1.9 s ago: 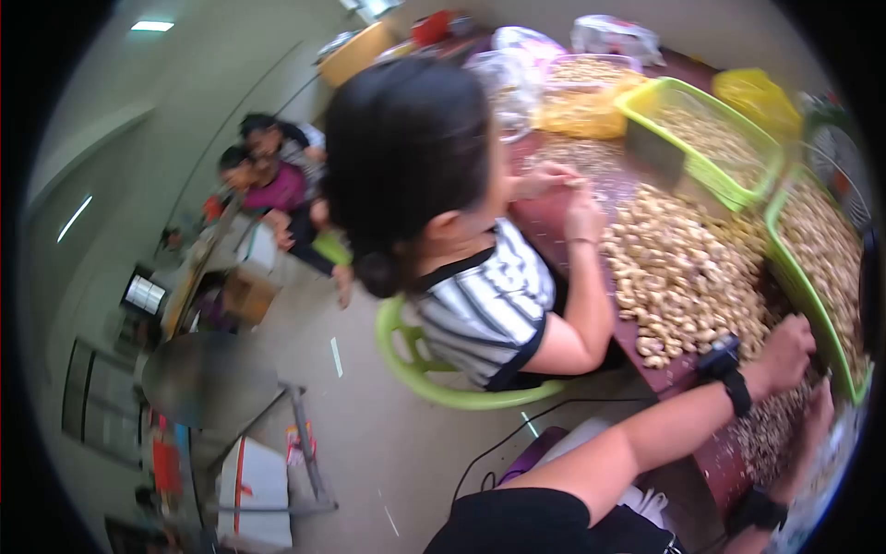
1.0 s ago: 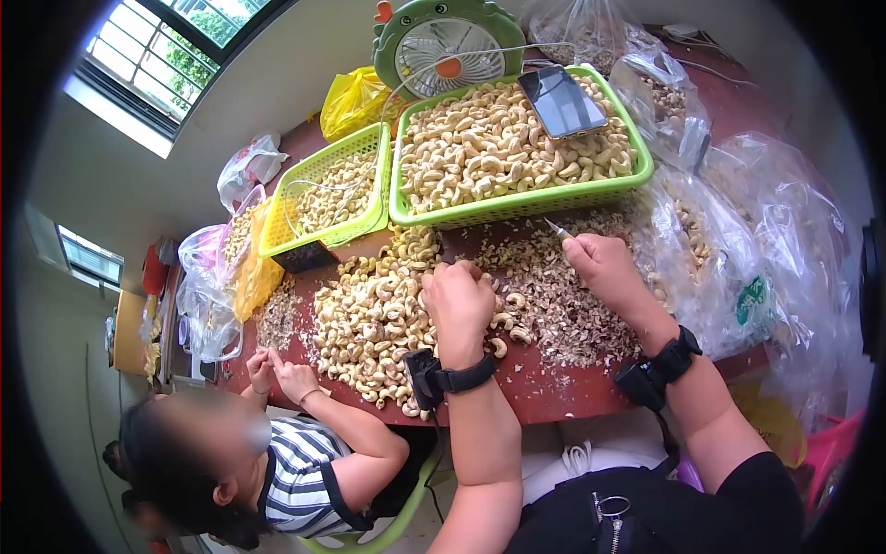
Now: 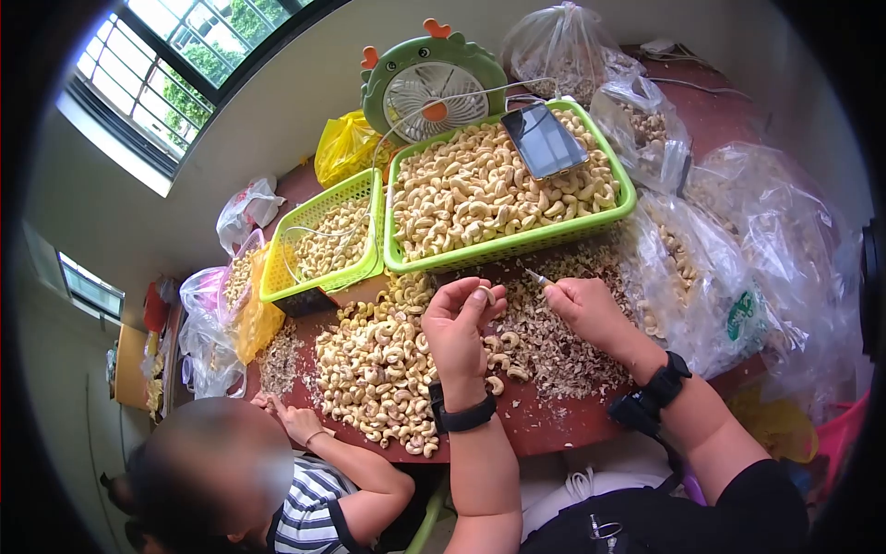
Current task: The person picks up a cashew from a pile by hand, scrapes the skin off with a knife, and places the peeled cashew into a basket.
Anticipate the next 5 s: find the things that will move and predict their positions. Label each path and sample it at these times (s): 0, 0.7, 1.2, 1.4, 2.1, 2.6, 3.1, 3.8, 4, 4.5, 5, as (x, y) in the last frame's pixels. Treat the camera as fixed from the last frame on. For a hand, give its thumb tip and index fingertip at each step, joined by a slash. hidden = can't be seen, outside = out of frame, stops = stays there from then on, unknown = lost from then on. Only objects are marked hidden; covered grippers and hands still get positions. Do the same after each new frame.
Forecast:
small peeling knife: (543, 281) (540, 288) (556, 262) (557, 267) (541, 282) (532, 291) (532, 294) (539, 285) (535, 290) (537, 284) (545, 278)
cashew nut: (485, 291) (701, 320) hidden hidden hidden hidden hidden hidden hidden hidden hidden
cashew nut: hidden hidden hidden hidden (522, 289) (513, 285) (515, 291) (507, 286) (509, 287) (442, 433) hidden
left hand: (481, 290)/(478, 281) (699, 325)/(700, 315) (449, 325)/(445, 320) (463, 325)/(459, 320) (520, 294)/(512, 278) (507, 295)/(507, 277) (510, 299)/(506, 288) (509, 302)/(499, 289) (511, 304)/(499, 288) (456, 423)/(433, 454) (515, 302)/(509, 292)
right hand: (548, 291)/(564, 309) (551, 299)/(556, 316) (564, 277)/(573, 290) (563, 277)/(572, 294) (549, 291)/(557, 306) (540, 302)/(548, 321) (537, 305)/(549, 325) (544, 294)/(556, 318) (540, 298)/(554, 322) (544, 298)/(559, 315) (550, 289)/(564, 307)

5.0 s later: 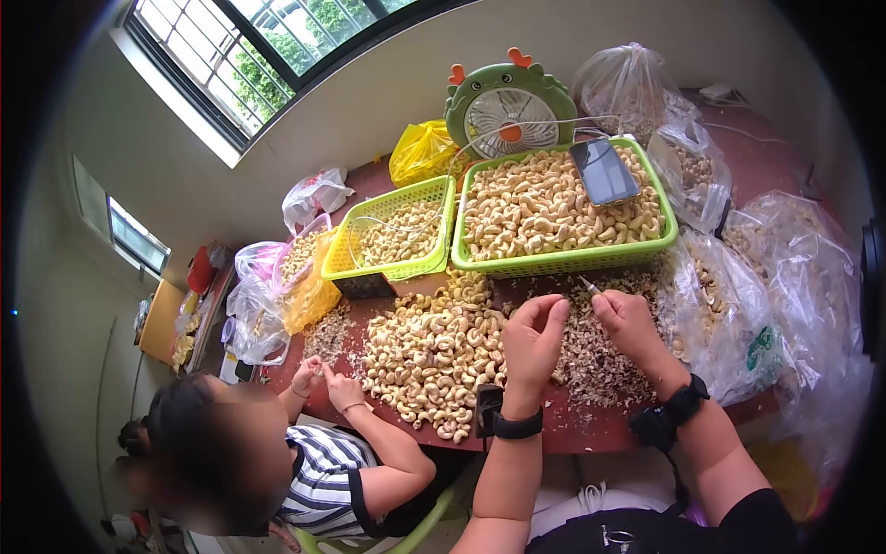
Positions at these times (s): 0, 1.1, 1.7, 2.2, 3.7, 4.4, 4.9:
small peeling knife: (592, 289) (584, 298) (581, 296) (570, 311) stops
cashew nut: hidden (554, 341) (560, 303) (554, 299) (556, 296) (543, 311) (553, 299)
left hand: (565, 304)/(561, 296) (553, 339)/(547, 336) (552, 312)/(550, 297) (553, 311)/(546, 291) (543, 304)/(548, 298) (533, 305)/(534, 303) (549, 309)/(548, 297)
right hand: (595, 299)/(604, 318) (592, 302)/(606, 324) (590, 305)/(599, 324) (578, 317)/(591, 334) stops

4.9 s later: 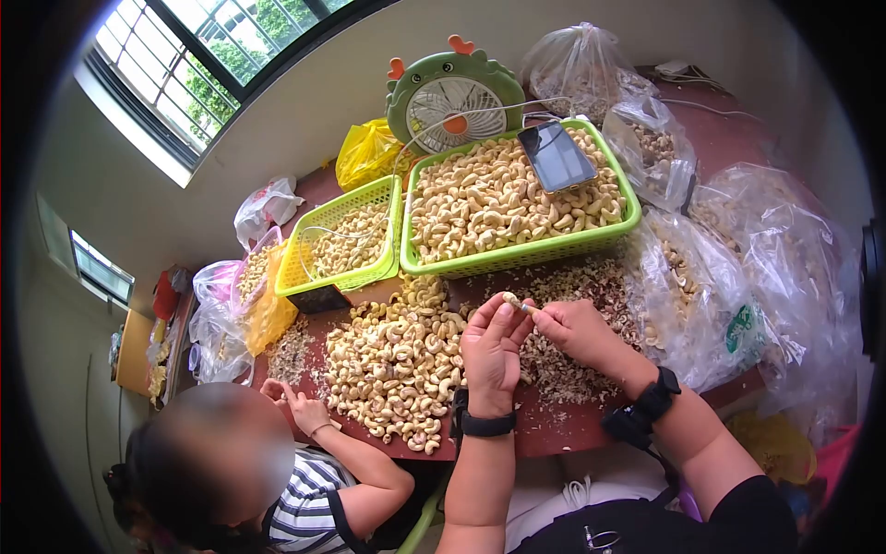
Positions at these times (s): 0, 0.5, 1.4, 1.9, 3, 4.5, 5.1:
small peeling knife: (527, 309) (527, 310) (540, 295) (547, 285) (533, 303) (526, 316) (530, 313)
left hand: (506, 309)/(504, 297) (504, 311)/(505, 300) (460, 295)/(454, 287) (434, 307)/(430, 305) (500, 305)/(497, 286) (515, 318)/(512, 296) (521, 317)/(515, 300)
right hand: (536, 319)/(550, 331) (535, 320)/(547, 332) (547, 301)/(563, 324) (555, 293)/(568, 309) (540, 310)/(558, 330) (535, 324)/(553, 336) (538, 320)/(555, 334)

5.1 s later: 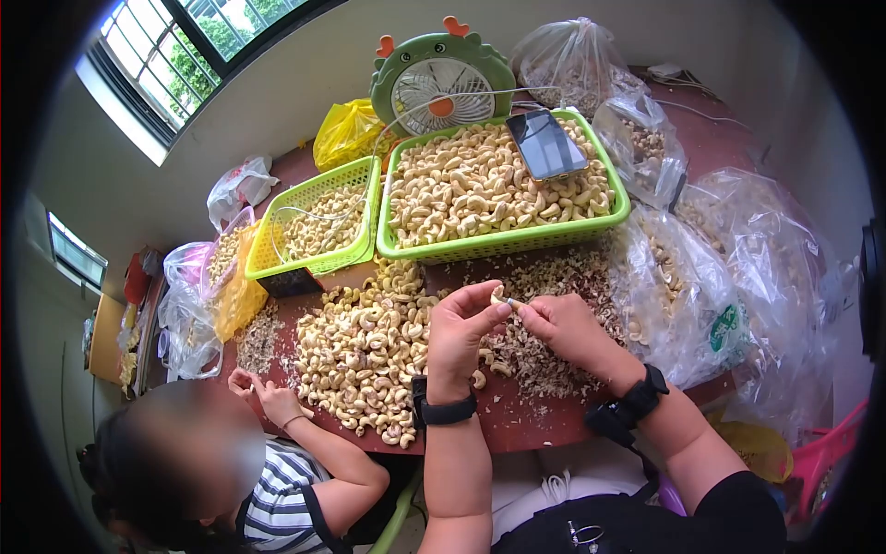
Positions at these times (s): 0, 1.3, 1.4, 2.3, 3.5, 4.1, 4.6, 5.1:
small peeling knife: (514, 303) (513, 294) (514, 295) (531, 278) (526, 281) (521, 286) (508, 298) (509, 299)
cashew nut: (497, 295) (502, 288) (502, 287) (477, 281) hidden hidden hidden hidden
left hand: (506, 306)/(499, 288) (503, 300)/(495, 280) (501, 300)/(496, 278) (465, 286)/(473, 272) (473, 313)/(464, 315) (486, 291)/(476, 286) (484, 293)/(485, 275) (481, 298)/(483, 284)
right hand: (523, 311)/(538, 325) (524, 304)/(538, 318) (524, 306)/(538, 319) (540, 286)/(550, 307) (535, 290)/(547, 308) (530, 296)/(544, 314) (517, 309)/(528, 322) (517, 309)/(530, 319)

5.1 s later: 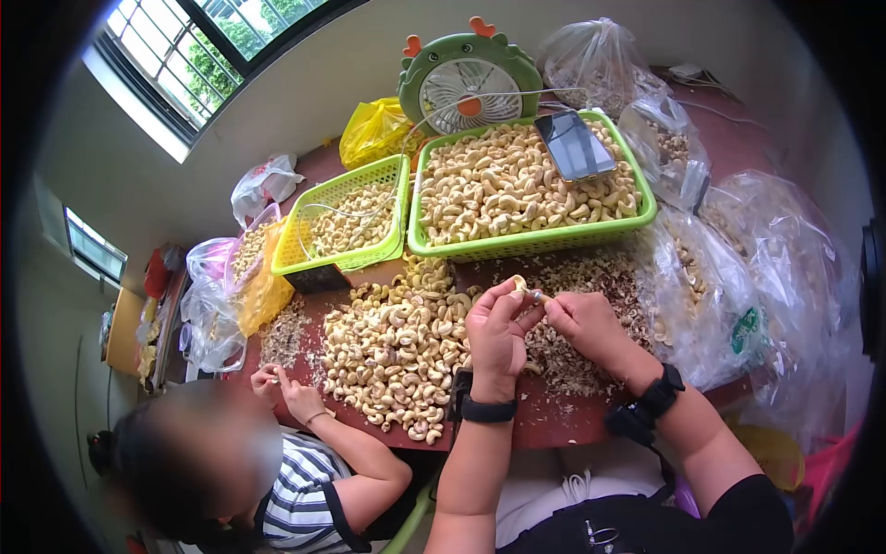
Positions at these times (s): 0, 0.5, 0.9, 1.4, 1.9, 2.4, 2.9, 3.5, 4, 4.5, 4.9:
right hand: (548, 307)/(560, 318) (552, 300)/(553, 312) (553, 293)/(546, 300) (554, 295)/(548, 300) (553, 294)/(548, 302) (549, 304)/(560, 316) stops

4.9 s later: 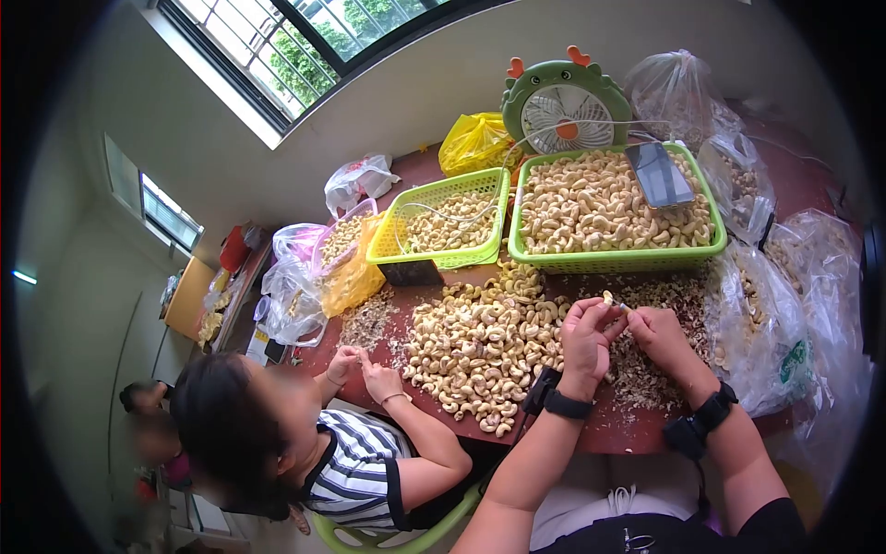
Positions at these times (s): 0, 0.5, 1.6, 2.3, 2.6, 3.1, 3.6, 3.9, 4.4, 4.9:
small peeling knife: (624, 307) (626, 310) (630, 304) (631, 305) (632, 304) (632, 304) (633, 302) (643, 292) (629, 307) (631, 310)
cashew nut: (608, 298) (605, 298) (595, 298) (589, 298) (583, 294) (586, 291) hidden hidden hidden hidden
left hand: (603, 305)/(600, 299) (600, 305)/(598, 297) (600, 305)/(589, 297) (594, 301)/(589, 305) (573, 297)/(576, 280) (586, 300)/(580, 284) (629, 327)/(626, 322) (496, 194)/(427, 196) unknown
right hand: (631, 316)/(637, 331) (631, 315)/(637, 332) (636, 309)/(643, 333) (638, 312)/(645, 331) (640, 312)/(645, 331) (639, 312)/(644, 329) (642, 311)/(647, 330) (650, 299)/(654, 317) (637, 311)/(645, 335) (636, 314)/(643, 337)

